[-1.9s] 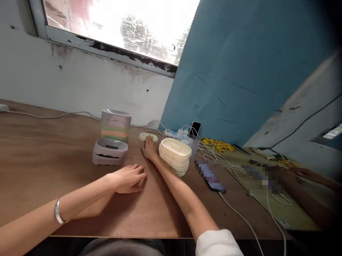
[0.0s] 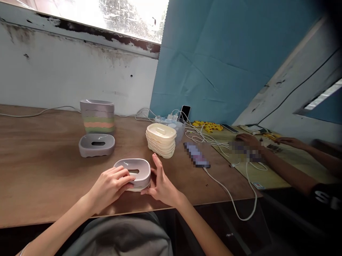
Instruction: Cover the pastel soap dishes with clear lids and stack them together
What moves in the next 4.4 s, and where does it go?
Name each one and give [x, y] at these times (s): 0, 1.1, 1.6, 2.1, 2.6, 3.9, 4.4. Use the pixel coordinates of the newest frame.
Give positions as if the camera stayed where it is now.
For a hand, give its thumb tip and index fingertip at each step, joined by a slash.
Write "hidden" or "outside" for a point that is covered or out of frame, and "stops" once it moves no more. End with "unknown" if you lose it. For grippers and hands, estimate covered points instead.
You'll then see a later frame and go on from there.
cream soap dish base: [134, 185] [130, 181] [129, 182] [130, 182] [127, 184] hidden hidden
lilac slotted soap dish tray: [133, 173] [132, 178] [130, 179] [130, 179] [127, 182] [128, 186] [127, 186]
clear lid with round sticker: hidden hidden hidden [177, 127] [191, 99] [126, 182] [125, 182]
left hand: [134, 181]/[136, 180] [130, 189]/[133, 188] [130, 191]/[134, 190] [130, 192]/[134, 191] [127, 189]/[127, 170] [125, 195]/[122, 170] [123, 195]/[116, 174]
right hand: [140, 192]/[153, 155] [182, 127]/[180, 127] [179, 127]/[178, 128] [179, 128]/[179, 128] [195, 103]/[195, 103] [141, 160]/[137, 165] [140, 205]/[142, 164]

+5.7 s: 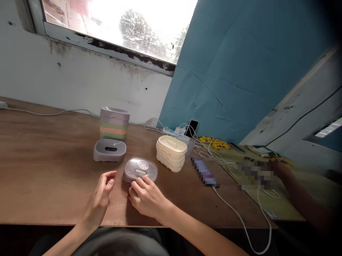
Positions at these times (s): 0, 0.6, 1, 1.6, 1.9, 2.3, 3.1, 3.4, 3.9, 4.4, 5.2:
lilac slotted soap dish tray: [141, 173] [139, 147] [140, 140] stops
clear lid with round sticker: [141, 169] [139, 144] [140, 138] stops
lilac slotted soap dish tray: [110, 149] [110, 149] [110, 149] [104, 149] [111, 140] [172, 135] [170, 142] [170, 141] [174, 138] [128, 189] [131, 192]
cream soap dish base: [172, 144] [172, 144] [172, 144] [172, 144] [172, 144] [172, 144] [172, 144] [170, 146] [174, 142] [128, 192] [131, 195]
left hand: [111, 178]/[115, 173] [112, 179]/[116, 176] [118, 183]/[119, 179] [111, 180]/[105, 172] [112, 181]/[106, 173] [113, 182]/[110, 175] [115, 184]/[112, 178] [116, 184]/[113, 179] [116, 183]/[114, 179] [129, 193]/[119, 167] [131, 197]/[129, 177]
right hand: [130, 194]/[134, 194] [139, 163]/[140, 156] [136, 153]/[136, 149] [114, 159]/[115, 154] [121, 151]/[120, 149] [180, 142]/[177, 140] [173, 153]/[176, 146] [171, 151]/[176, 146] [176, 149]/[182, 144] [138, 210]/[139, 195] [189, 144]/[187, 144]

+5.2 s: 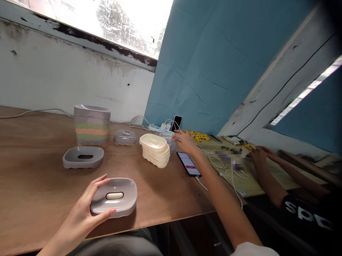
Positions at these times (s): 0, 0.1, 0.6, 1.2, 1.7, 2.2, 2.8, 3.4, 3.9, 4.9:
lilac slotted soap dish tray: [114, 196] [115, 196] [114, 197] [114, 201] [112, 200] [111, 198] [112, 197] [123, 154] [121, 147] [121, 147]
clear lid with round sticker: [168, 138] [169, 137] [147, 146] [119, 190] [112, 194] [111, 192] [112, 192] [123, 149] [121, 143] [121, 143]
lilac slotted soap dish tray: [83, 157] [83, 157] [83, 157] [83, 157] [83, 157] [83, 157] [83, 157] [83, 157] [83, 157] [109, 167]
cream soap dish base: [154, 142] [154, 142] [154, 142] [154, 142] [154, 142] [154, 142] [154, 142] [154, 142] [155, 142] [124, 188]
left hand: [114, 202]/[111, 181] [114, 202]/[111, 181] [114, 206]/[100, 171] [110, 204]/[102, 177] [104, 213]/[94, 185] [102, 209]/[93, 184] [102, 209]/[94, 178] [91, 201]/[91, 185] [88, 205]/[93, 188] [93, 181]/[112, 172]
right hand: [174, 140]/[172, 139] [175, 137]/[173, 138] [169, 158]/[164, 152] [141, 168]/[134, 170] [132, 173]/[126, 176] [128, 173]/[125, 180] [115, 210]/[115, 189] [123, 160]/[118, 153] [131, 149]/[126, 140] [132, 195]/[133, 197]

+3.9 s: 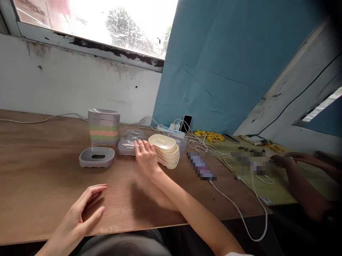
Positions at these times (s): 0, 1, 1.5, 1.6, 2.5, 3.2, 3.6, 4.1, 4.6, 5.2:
lilac slotted soap dish tray: [97, 156] [119, 166] [128, 191] [128, 192] [130, 192] [127, 195] stops
cream soap dish base: [162, 142] [133, 187] [131, 196] [130, 197] [131, 195] hidden hidden hidden hidden hidden
clear lid with round sticker: hidden hidden [181, 140] [181, 140] [177, 140] [128, 188] stops
left hand: [101, 202]/[105, 186] [105, 179]/[122, 171] [115, 206]/[134, 200] [119, 205]/[134, 203] [124, 207]/[129, 190] [120, 206]/[110, 170] [120, 202]/[113, 171] [118, 203]/[112, 176] [118, 203]/[113, 176] [119, 198]/[115, 176]
right hand: [139, 150]/[135, 141] [142, 195]/[142, 197] [139, 218]/[150, 174] [138, 222]/[146, 176] [181, 139]/[180, 140] [146, 168]/[141, 174] [144, 169]/[137, 168] [142, 170]/[137, 178] [141, 171]/[139, 182] [141, 177]/[137, 173]

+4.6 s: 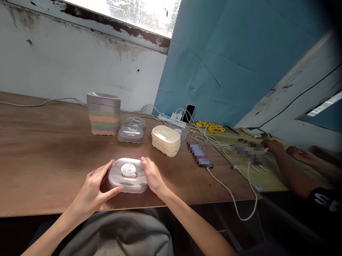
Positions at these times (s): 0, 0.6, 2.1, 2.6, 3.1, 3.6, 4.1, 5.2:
lilac slotted soap dish tray: [128, 178] [128, 176] [132, 146] stops
clear lid with round sticker: [128, 173] [128, 171] [132, 141] stops
cream soap dish base: [166, 134] [166, 134] [166, 134] [166, 134] [134, 177] [136, 176] [135, 177] [133, 180]
left hand: [120, 185]/[114, 161] [120, 181]/[116, 161] [115, 182]/[114, 165] [116, 182]/[114, 165] [113, 182]/[115, 166] [115, 184]/[115, 166] [112, 210]/[118, 169] [104, 208]/[111, 169]
right hand: [142, 157]/[140, 168] [142, 163]/[138, 159] [177, 132]/[177, 125] [167, 141]/[181, 125] [143, 192]/[148, 160] [147, 190]/[148, 161] [146, 190]/[147, 163] [145, 194]/[147, 161]

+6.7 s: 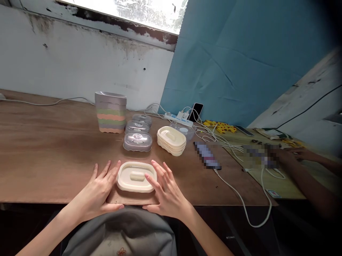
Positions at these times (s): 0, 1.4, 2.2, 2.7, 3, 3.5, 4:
cream soap dish base: [137, 177] [137, 177] [137, 177] [137, 177] [137, 177] [140, 185] [139, 176]
lilac slotted soap dish tray: [111, 98] [111, 98] [112, 98] [121, 104] [135, 172] stops
left hand: [122, 199]/[122, 164] [128, 200]/[133, 175] [110, 96]/[108, 93] [111, 110]/[110, 110] [119, 179]/[129, 178] [125, 184]/[132, 181] [126, 185]/[131, 181]
right hand: [144, 205]/[144, 175] [140, 208]/[151, 169] [153, 203]/[148, 175] [152, 203]/[151, 172] [150, 204]/[156, 169] [151, 205]/[155, 169] [150, 207]/[149, 172]

